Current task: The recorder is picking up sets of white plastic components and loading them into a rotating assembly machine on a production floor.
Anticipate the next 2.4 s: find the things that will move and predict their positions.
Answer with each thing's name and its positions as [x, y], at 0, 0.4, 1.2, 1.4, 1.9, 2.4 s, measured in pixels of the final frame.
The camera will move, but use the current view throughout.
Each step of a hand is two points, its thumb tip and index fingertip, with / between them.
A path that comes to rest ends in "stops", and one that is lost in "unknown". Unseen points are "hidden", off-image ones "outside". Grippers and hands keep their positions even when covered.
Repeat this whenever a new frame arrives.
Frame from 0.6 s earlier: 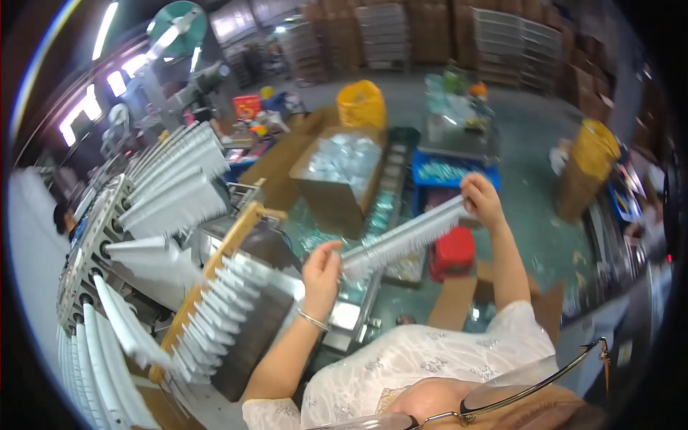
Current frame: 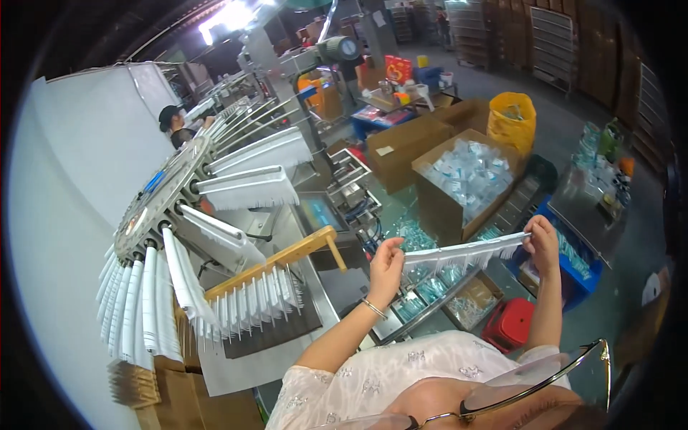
row of white plastic components on a rod: [466, 254] [428, 213] [337, 115] [306, 119] [267, 143] [264, 144]
left hand: [402, 251]/[402, 240] [368, 218]/[366, 214] [289, 141]/[275, 125] [347, 166]/[337, 149] [354, 305]/[353, 296] [321, 325]/[320, 320]
right hand: [535, 223]/[530, 228] [486, 174]/[478, 181] [387, 83]/[375, 87] [345, 88]/[335, 94] [314, 98]/[305, 107] [314, 97]/[311, 115]

